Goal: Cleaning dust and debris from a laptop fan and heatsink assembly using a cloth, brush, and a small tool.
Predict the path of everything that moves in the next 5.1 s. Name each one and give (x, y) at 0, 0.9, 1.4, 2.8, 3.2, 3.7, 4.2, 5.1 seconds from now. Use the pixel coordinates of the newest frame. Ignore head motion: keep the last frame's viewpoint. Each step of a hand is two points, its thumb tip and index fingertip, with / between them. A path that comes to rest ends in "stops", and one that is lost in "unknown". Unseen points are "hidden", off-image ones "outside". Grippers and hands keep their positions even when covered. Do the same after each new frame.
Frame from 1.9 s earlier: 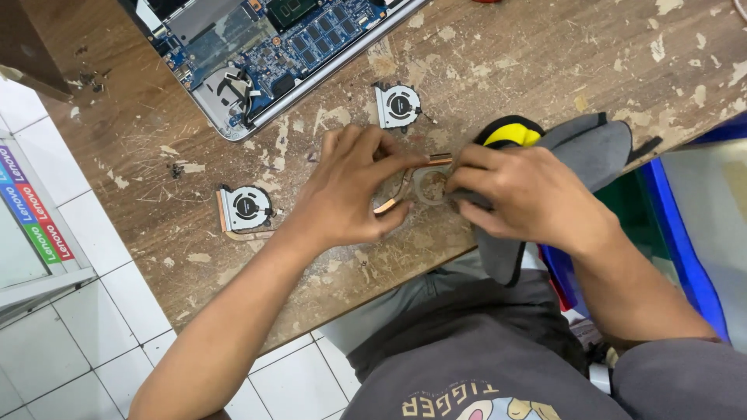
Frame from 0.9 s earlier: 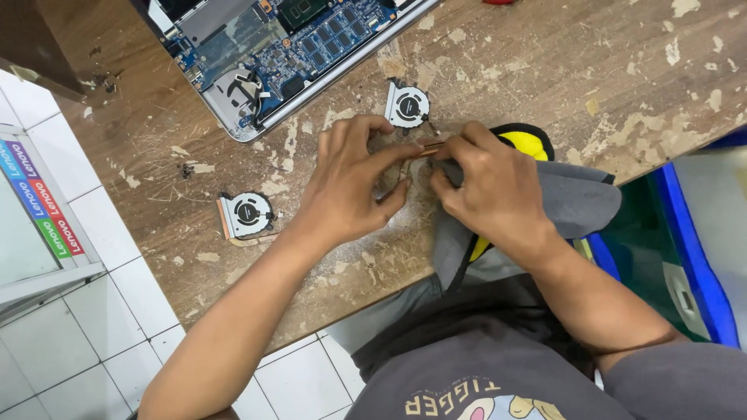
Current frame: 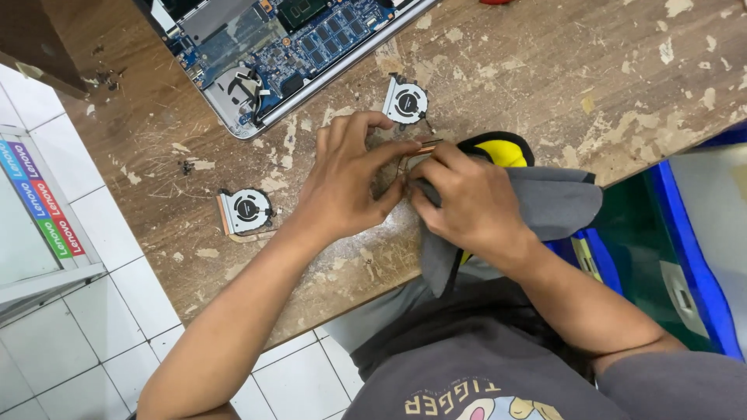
grey and yellow cloth: (539, 196) (571, 168) (558, 172) (563, 178) (528, 174) (547, 159) (560, 197) (580, 193)
left hand: (406, 185)/(417, 148) (407, 184)/(418, 149) (407, 185)/(418, 149) (407, 185)/(407, 150) (392, 181)/(401, 154) (393, 177)/(403, 158) stops
right hand: (417, 186)/(420, 178) (447, 171)/(449, 168) (444, 200)/(442, 196) (445, 161)/(450, 159) (410, 177)/(415, 172) (439, 206)/(445, 194) (440, 164)/(439, 160) (459, 201)/(460, 193)

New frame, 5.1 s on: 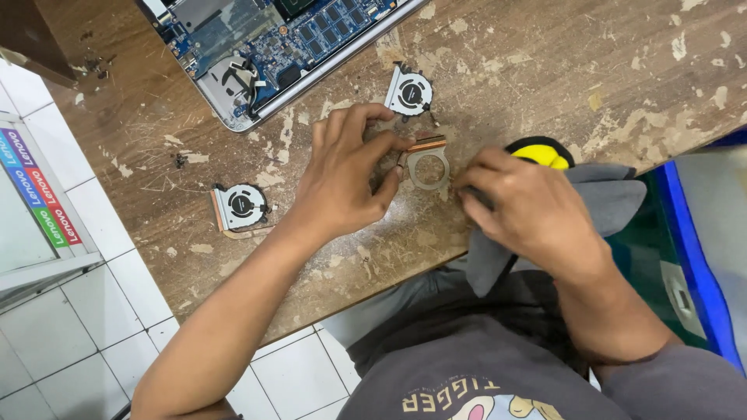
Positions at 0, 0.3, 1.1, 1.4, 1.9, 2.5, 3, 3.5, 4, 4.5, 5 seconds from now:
grey and yellow cloth: (586, 192) (570, 189) (564, 190) (570, 181) (565, 177) (521, 175) (501, 176) (512, 176) (501, 182) (532, 166) (580, 152)
copper heatsink with metal fan plate: (407, 163) (406, 160) (412, 166) (401, 149) (400, 148) (389, 155) (371, 175) (386, 160) (379, 163) (387, 163) (393, 159)
left hand: (394, 171)/(402, 154) (395, 172)/(403, 154) (405, 183)/(419, 157) (393, 163)/(405, 137) (383, 163)/(404, 132) (363, 192)/(389, 118) (365, 188)/(390, 118) (366, 192)/(395, 125) (361, 192)/(392, 129) (362, 196)/(395, 137) (361, 199)/(399, 151)
right hand: (460, 198)/(461, 190) (441, 159)/(440, 153) (439, 193)/(440, 185) (438, 153)/(443, 146) (435, 155)/(435, 147) (396, 153)/(396, 141) (378, 179)/(385, 172) (393, 196)/(397, 189) (380, 195)/(384, 186) (407, 175)/(408, 168) (450, 168)/(446, 158)

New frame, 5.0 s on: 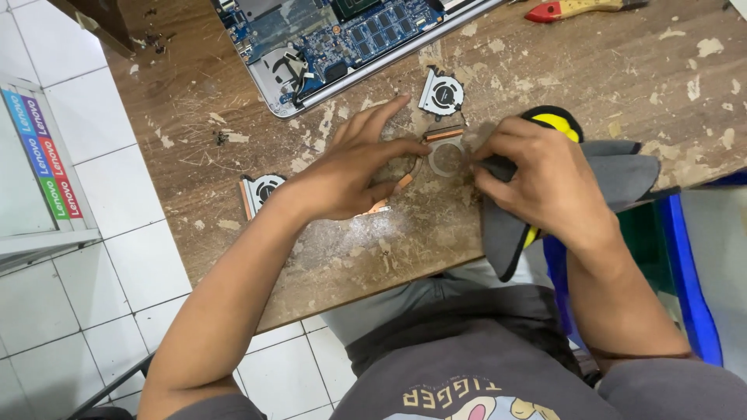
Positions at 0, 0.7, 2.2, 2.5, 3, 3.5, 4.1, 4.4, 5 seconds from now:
grey and yellow cloth: (601, 173) (624, 135) (642, 53) stops
copper heatsink with metal fan plate: (424, 161) (427, 155) (414, 129) (410, 133) (409, 128) stops
wooden brush with red tip: (580, 7) (580, 7) (543, 54) (502, 47) outside (492, 31) (468, 87) (459, 107) (466, 94)
left hand: (388, 195)/(430, 155) (412, 177)/(423, 163) (419, 148)/(419, 102) (412, 146)/(414, 112) (390, 98)/(406, 85) (393, 111)/(397, 102) (401, 125)/(394, 115) (402, 126)/(395, 114) (407, 131)/(397, 116)
right hand: (477, 175)/(475, 165) (583, 83)/(586, 61) (492, 78)/(500, 60) (455, 62)/(461, 51) (487, 19)/outside (467, 71)/(489, 35) (440, 119)/(446, 105) (439, 140)/(433, 118) (442, 128)/(442, 107)

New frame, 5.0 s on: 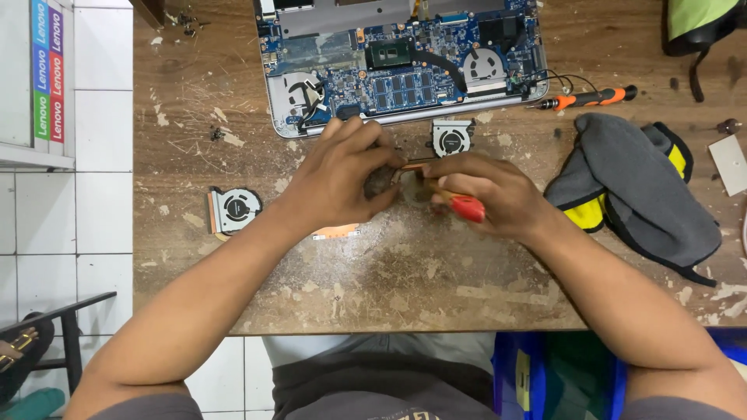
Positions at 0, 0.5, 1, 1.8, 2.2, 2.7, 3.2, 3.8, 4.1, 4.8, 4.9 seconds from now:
copper heatsink with metal fan plate: (402, 183) (401, 182) (400, 181) (392, 186) (385, 189) (389, 188) (389, 188) (393, 186) (394, 186) (400, 181) (402, 180)
wooden brush with red tip: (451, 198) (440, 203) (452, 199) (449, 205) (445, 197) (448, 199) (446, 200) (442, 200) (490, 191) (456, 183) (464, 184)
left hand: (398, 189)/(393, 173) (404, 195)/(394, 171) (395, 197)/(392, 172) (378, 165)/(391, 162) (372, 156)/(402, 142) (378, 156)/(393, 160) (397, 177)/(394, 173) (397, 171)/(396, 171) (396, 173)/(398, 171) (390, 172)/(398, 171) (390, 172)/(398, 171)
right hand: (430, 201)/(434, 184) (432, 201)/(429, 189) (425, 204)/(427, 188) (422, 203)/(433, 196) (422, 202)/(431, 191) (428, 204)/(431, 196) (429, 204)/(432, 194) (427, 205)/(424, 199) (459, 194)/(465, 184) (424, 181)/(442, 176) (431, 177)/(452, 175)

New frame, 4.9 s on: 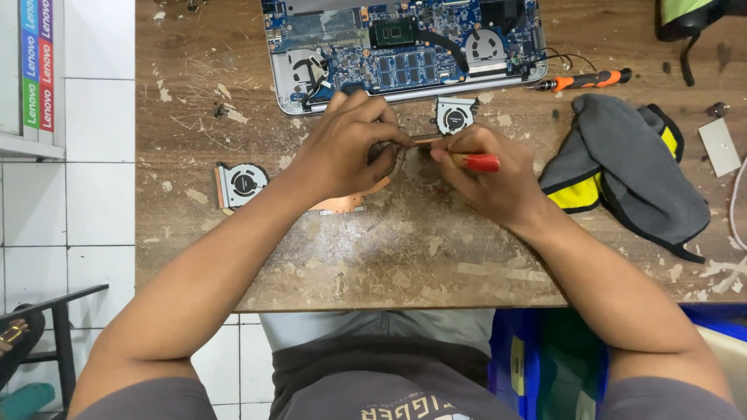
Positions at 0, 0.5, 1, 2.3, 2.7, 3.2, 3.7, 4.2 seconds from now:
wooden brush with red tip: (467, 160) (479, 148) (477, 170) (484, 142) (491, 147) (496, 144) (487, 157) (454, 173)
right hand: (434, 154)/(455, 151) (448, 142)/(465, 149) (447, 167)/(452, 174) (449, 157)/(444, 165) (454, 155)/(449, 164) (451, 146)/(442, 152) (442, 146)/(449, 146) (414, 162)/(416, 160)

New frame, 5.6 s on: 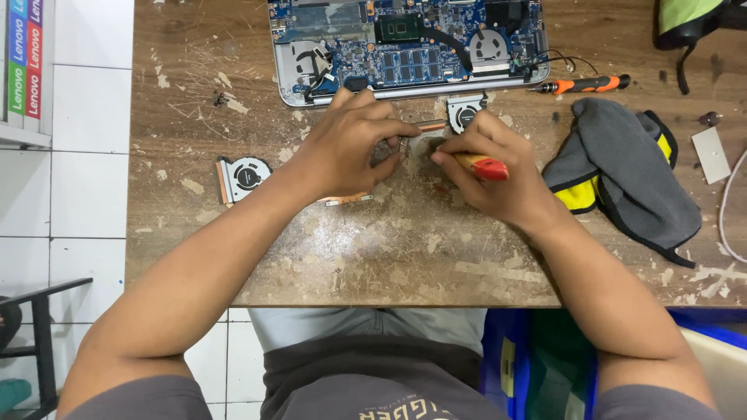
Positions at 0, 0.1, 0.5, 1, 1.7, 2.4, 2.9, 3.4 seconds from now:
wooden brush with red tip: (470, 161) (486, 152) (486, 148) (494, 132) (491, 124) (473, 149) stops
right hand: (436, 154)/(441, 155) (444, 154)/(450, 156) (451, 152)/(457, 159) (462, 131)/(462, 122) (460, 135)/(461, 138) (438, 159)/(438, 155) stops

